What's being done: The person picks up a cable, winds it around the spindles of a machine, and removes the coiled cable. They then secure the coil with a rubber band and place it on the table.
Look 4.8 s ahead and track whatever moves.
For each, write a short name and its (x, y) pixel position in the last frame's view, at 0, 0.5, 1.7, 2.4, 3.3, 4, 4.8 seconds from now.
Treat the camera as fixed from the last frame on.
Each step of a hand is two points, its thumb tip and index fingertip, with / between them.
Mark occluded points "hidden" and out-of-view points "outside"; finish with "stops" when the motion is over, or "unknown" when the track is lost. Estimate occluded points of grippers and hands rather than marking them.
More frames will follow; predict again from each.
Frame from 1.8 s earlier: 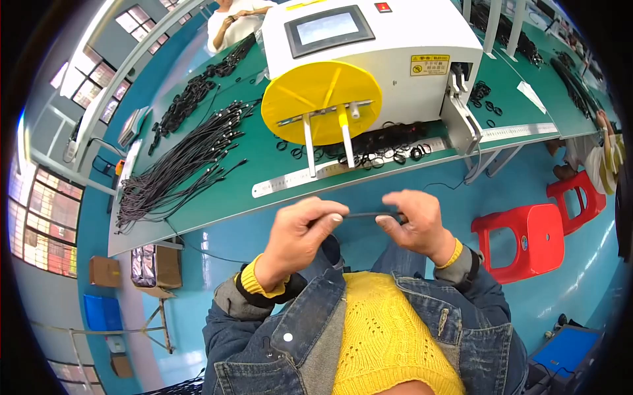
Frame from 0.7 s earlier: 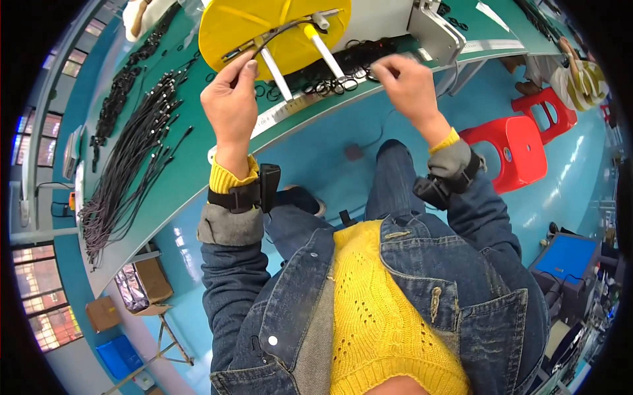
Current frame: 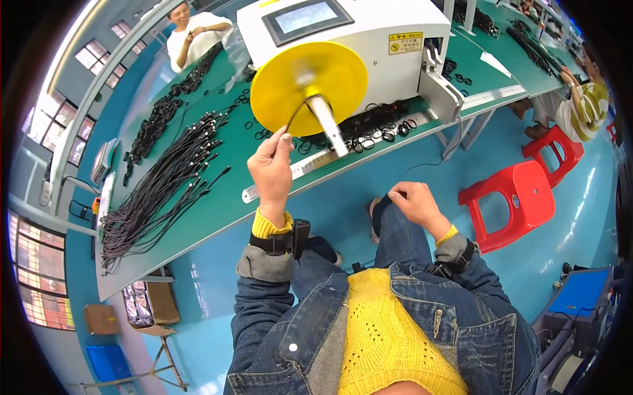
black cable: (300, 109) (318, 117) (329, 124) (362, 175) (350, 223) (349, 236) (346, 203)
left hand: (287, 138)/(286, 128) (300, 150)/(296, 137) (320, 133)/(311, 112) (354, 176)/(337, 176) (366, 233)/(360, 241) (365, 247)/(365, 254) (364, 210)/(363, 208)
right hand: (392, 193)/(394, 193) (389, 197)/(391, 198) (324, 148)/(337, 106) (356, 173)/(362, 156) (346, 226)/(349, 219) (353, 234)/(347, 225) (414, 111)/(415, 108)

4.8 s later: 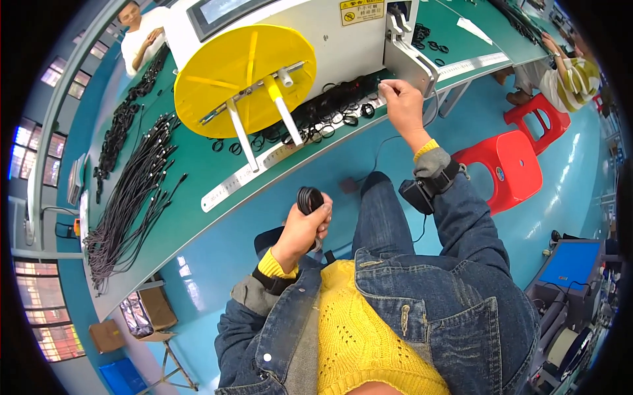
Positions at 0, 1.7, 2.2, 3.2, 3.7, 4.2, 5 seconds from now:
black cable: (310, 201) (289, 222) (303, 209) (307, 225) (191, 196) (119, 175) hidden
left hand: (329, 207)/(330, 204) (311, 234)/(308, 212) (299, 226)/(303, 217) (319, 232)/(321, 225) (330, 236)/(324, 230) (127, 203)/(129, 205) (247, 222)/(247, 212)
right hand: (383, 86)/(384, 83) (310, 219)/(303, 206) (309, 199)/(308, 194) (310, 222)/(309, 216) (298, 232)/(312, 219) (338, 239)/(343, 239) (316, 199)/(311, 175)

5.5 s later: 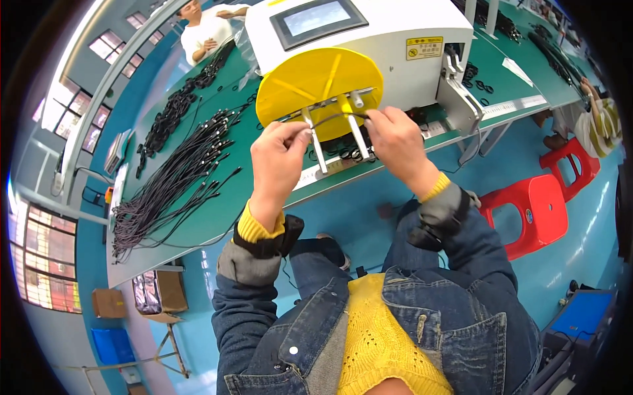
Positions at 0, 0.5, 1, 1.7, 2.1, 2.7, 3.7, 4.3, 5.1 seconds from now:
black cable: (331, 117) (321, 106) (323, 124) (339, 128) (341, 131) (348, 137) (354, 238) (359, 230) (352, 235)
left hand: (308, 133)/(306, 126) (300, 132)/(299, 125) (300, 153)/(295, 139) (328, 147)/(323, 119) (331, 141)/(312, 114) (345, 149)/(334, 137) (367, 233)/(367, 242) (371, 249)/(365, 250) (362, 248)/(360, 250)
right hand: (372, 124)/(372, 114) (385, 148)/(388, 149) (385, 205)/(387, 205) (381, 179)/(383, 172) (342, 153)/(366, 96) (345, 146)/(358, 117) (359, 229)/(362, 219) (357, 232)/(353, 226) (366, 230)/(359, 217)

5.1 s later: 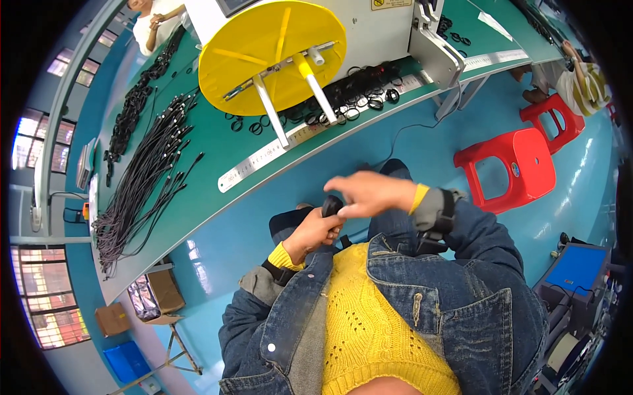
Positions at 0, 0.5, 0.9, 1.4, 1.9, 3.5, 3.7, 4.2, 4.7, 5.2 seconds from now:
black cable: (331, 206) (316, 189) (292, 194) (327, 213) (314, 217) (205, 197) hidden hidden hidden hidden
black cable: hidden hidden hidden hidden hidden hidden hidden (153, 197) (295, 184) (289, 79)
black rubber band: hidden hidden (322, 206) (330, 192) (322, 208) hidden hidden hidden hidden hidden
left hand: (344, 219)/(342, 222) (337, 193)/(336, 193) (315, 198)/(315, 197) (343, 224)/(343, 227) (328, 231)/(333, 215) (219, 205)/(225, 209) (143, 185)/(142, 182) (146, 199)/(144, 195) (284, 204)/(287, 189) (261, 107)/(261, 102)
right hand: (345, 200)/(336, 187) (354, 149)/(357, 153) (341, 213)/(340, 221) (338, 200)/(326, 195) (337, 216)/(336, 217) (348, 212)/(356, 210) (350, 214)/(357, 210) (349, 214)/(352, 211) (325, 173)/(304, 156) (330, 82)/(334, 76)

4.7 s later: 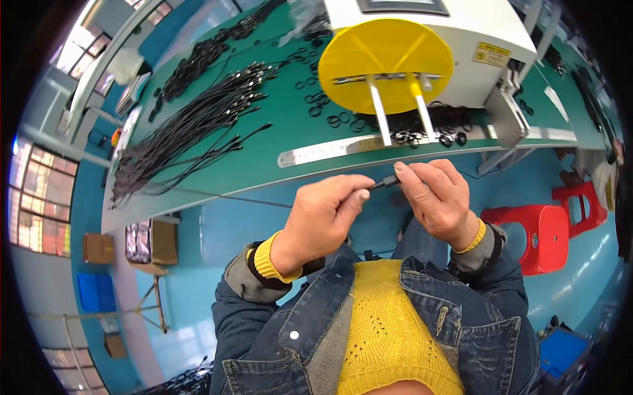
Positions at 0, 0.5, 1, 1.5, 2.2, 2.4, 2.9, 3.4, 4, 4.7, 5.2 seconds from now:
black cable: (381, 184) (393, 92) (383, 82) (393, 99) (411, 109) (409, 110) (405, 117) (406, 116) (409, 181) (370, 237) (373, 230)
left hand: (364, 198)/(372, 185) (364, 106)/(365, 101) (356, 102)/(356, 93) (364, 119)/(364, 102) (398, 123)/(401, 93) (402, 124)/(401, 95) (395, 115)/(375, 87) (404, 124)/(392, 109) (407, 195)/(394, 192) (395, 239)/(387, 245) (386, 238)/(384, 243)
right hand: (405, 185)/(404, 163) (423, 109)/(427, 106) (432, 157)/(439, 162) (421, 187)/(424, 189) (422, 140)/(429, 124) (412, 128)/(438, 89) (397, 136)/(430, 78) (397, 131)/(420, 107) (407, 183)/(413, 172) (381, 227)/(382, 216) (380, 226)/(373, 219)

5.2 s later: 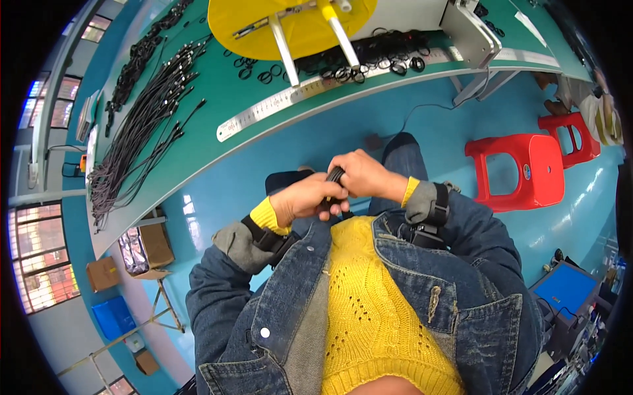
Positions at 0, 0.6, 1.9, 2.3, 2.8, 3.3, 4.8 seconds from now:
black cable: (333, 183) (329, 160) (380, 44) (361, 56) (348, 101) (316, 124) hidden
black rubber band: hidden hidden (436, 38) (414, 64) (373, 96) hidden hidden
left hand: (348, 190)/(349, 196) (343, 171)/(347, 169) (398, 49)/(391, 45) (376, 62)/(367, 54) (371, 102)/(364, 94) (337, 129)/(334, 124) (123, 116)/(126, 113)
right hand: (341, 177)/(333, 171) (408, 70)/(408, 64) (441, 35)/(436, 39) (417, 63)/(414, 66) (385, 92)/(382, 97) (359, 147)/(351, 151) (347, 188)/(356, 190)

